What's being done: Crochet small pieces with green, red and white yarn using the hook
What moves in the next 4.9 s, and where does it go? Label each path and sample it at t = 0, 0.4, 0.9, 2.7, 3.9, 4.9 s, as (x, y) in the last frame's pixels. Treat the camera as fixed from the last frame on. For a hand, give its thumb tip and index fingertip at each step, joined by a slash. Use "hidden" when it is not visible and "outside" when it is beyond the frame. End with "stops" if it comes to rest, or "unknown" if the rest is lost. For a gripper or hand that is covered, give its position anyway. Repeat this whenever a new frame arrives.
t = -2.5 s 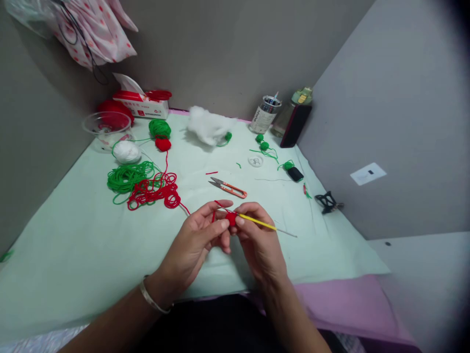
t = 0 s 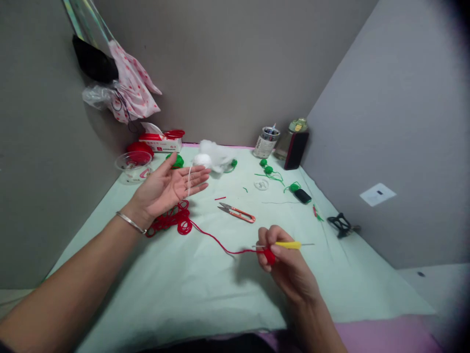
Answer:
yellow-handled crochet hook: (286, 245) (268, 241) (263, 243) (269, 247) (264, 260) (269, 265)
small red crochet piece: (269, 255) (247, 258) (242, 258) (248, 258) (242, 278) (252, 286)
white yarn ball: (203, 162) (200, 164) (197, 166) hidden (225, 182) (198, 160)
left hand: (180, 153)/(205, 166) (214, 155)/(230, 161) (190, 183)/(190, 181) unknown
right hand: (270, 247)/(273, 248) (246, 247)/(239, 222) (240, 247)/(238, 238) (247, 250)/(249, 251) (238, 267)/(237, 266) (247, 275)/(246, 274)

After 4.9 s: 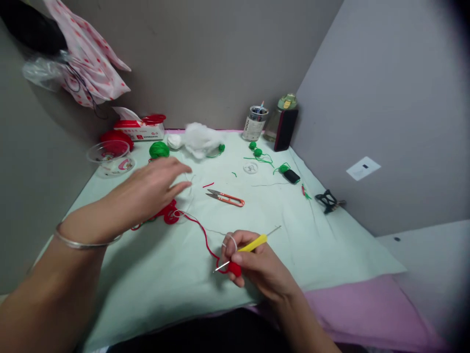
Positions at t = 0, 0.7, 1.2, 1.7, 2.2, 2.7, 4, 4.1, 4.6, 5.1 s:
yellow-handled crochet hook: (251, 246) (251, 249) (256, 244) (266, 263) (267, 255) (252, 263) (280, 234) (270, 240) stops
small red crochet piece: (234, 269) (236, 273) (230, 258) (230, 245) (228, 247) (220, 253) (230, 246) (235, 247) (234, 241) (231, 243)
left hand: (198, 188)/(200, 185) (221, 232)/(223, 256) (215, 216)/(220, 217) (235, 234)/(235, 215) (232, 240)/(232, 217) (229, 234)/(226, 213) (232, 238)/(234, 223) (235, 241)/(237, 223) (235, 243)/(234, 219) (233, 241)/(232, 219)
right hand: (229, 258)/(230, 257) (230, 262)/(226, 256) (227, 248)/(226, 231) (235, 242)/(231, 233) (232, 243)/(232, 242) (232, 242)/(226, 235) (257, 231)/(248, 233) (248, 234)/(240, 233) stops

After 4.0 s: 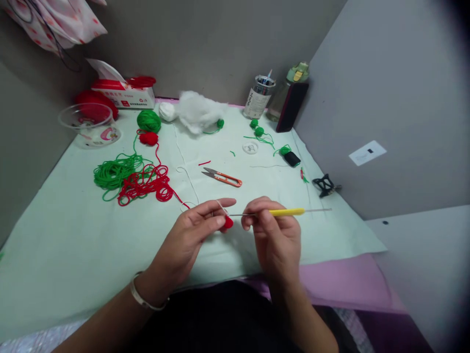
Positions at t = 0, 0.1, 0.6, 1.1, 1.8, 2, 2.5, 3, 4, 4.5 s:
yellow-handled crochet hook: (283, 212) (272, 218) (274, 216) (272, 216) (284, 211) (288, 217) (285, 245) (281, 210) (277, 266) (282, 234)
small red crochet piece: (227, 224) (233, 224) (232, 219) (228, 220) (226, 219) (227, 219) (223, 217) (228, 220) (223, 214) (226, 216)
left hand: (230, 215)/(232, 201) (233, 218)/(235, 201) (233, 220)/(232, 196) (231, 218)/(230, 196) (228, 218)/(229, 204) (229, 217)/(229, 202) (228, 218)/(227, 202) (234, 221)/(229, 201) (226, 217)/(224, 205) (231, 216)/(224, 196)
right hand: (257, 208)/(248, 210) (248, 211)/(239, 210) (247, 210)/(240, 208) (246, 209)/(239, 209) (260, 209)/(247, 215) (260, 214)/(246, 217) (247, 227)/(235, 225) (259, 207)/(247, 211) (239, 234)/(228, 229) (249, 222)/(237, 221)

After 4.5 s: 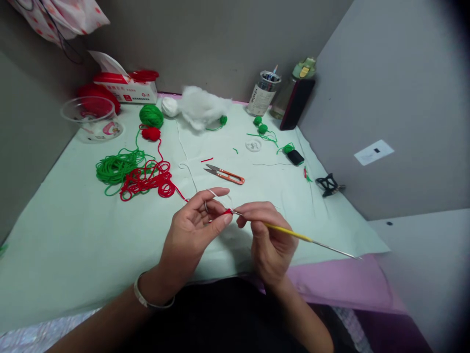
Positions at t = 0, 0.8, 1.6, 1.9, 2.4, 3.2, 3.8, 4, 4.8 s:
yellow-handled crochet hook: (286, 231) (284, 218) (285, 224) (288, 226) (288, 246) (268, 222) (260, 215) (258, 215) (266, 218)
small red crochet piece: (228, 213) (233, 220) (229, 223) (232, 215) (232, 217) (237, 226) (238, 229) (237, 230) (234, 219)
left hand: (234, 213)/(227, 192) (229, 218)/(243, 184) (228, 210)/(237, 197) (233, 216)/(235, 197) (238, 223)/(232, 195) (218, 207)/(229, 204) (231, 222)/(239, 191) (222, 217)/(237, 207) (219, 212)/(246, 202)
right hand: (252, 219)/(240, 218) (255, 213)/(247, 214) (250, 219)/(240, 224) (253, 217)/(242, 217) (249, 224)/(242, 219) (235, 221)/(234, 218) (239, 222)/(237, 220) (239, 223)/(236, 223) (232, 215)/(231, 215)

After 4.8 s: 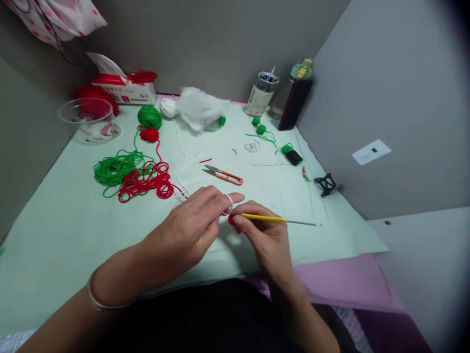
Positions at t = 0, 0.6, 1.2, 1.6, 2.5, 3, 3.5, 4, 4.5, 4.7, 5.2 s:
yellow-handled crochet hook: (264, 219) (265, 222) (268, 250) (274, 240) (289, 218) (288, 223) (283, 216) (280, 223) (286, 233) (290, 230) (297, 237)
left hand: (218, 213)/(244, 202) (225, 214)/(227, 189) (237, 215)/(230, 189) (242, 218)/(236, 191) (233, 219)/(232, 187) (232, 222)/(229, 189) (236, 227)/(238, 199) (233, 219)/(233, 194) (233, 217)/(232, 194) (232, 216)/(231, 191) (231, 215)/(229, 192)
right hand: (231, 216)/(230, 216) (236, 213)/(235, 210) (239, 225)/(236, 218) unknown

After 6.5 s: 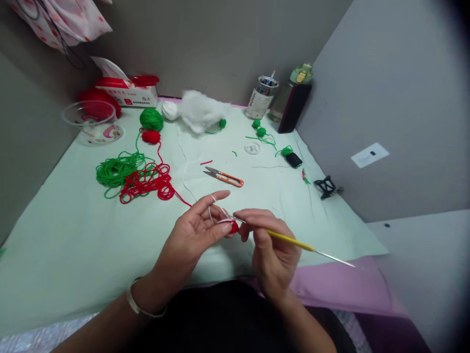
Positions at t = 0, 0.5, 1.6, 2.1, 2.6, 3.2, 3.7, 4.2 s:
yellow-handled crochet hook: (289, 240) (280, 210) (301, 233) (290, 252) (278, 270) (281, 237) (276, 249) (277, 248)
left hand: (235, 221)/(230, 193) (237, 221)/(229, 190) (233, 222)/(228, 193) (233, 220)/(225, 193) (237, 224)/(227, 193) (222, 210)/(225, 188) (216, 197)/(222, 186) (224, 219)/(235, 193)
right hand: (256, 227)/(247, 223) (269, 208)/(259, 213) (267, 227)/(256, 226) unknown

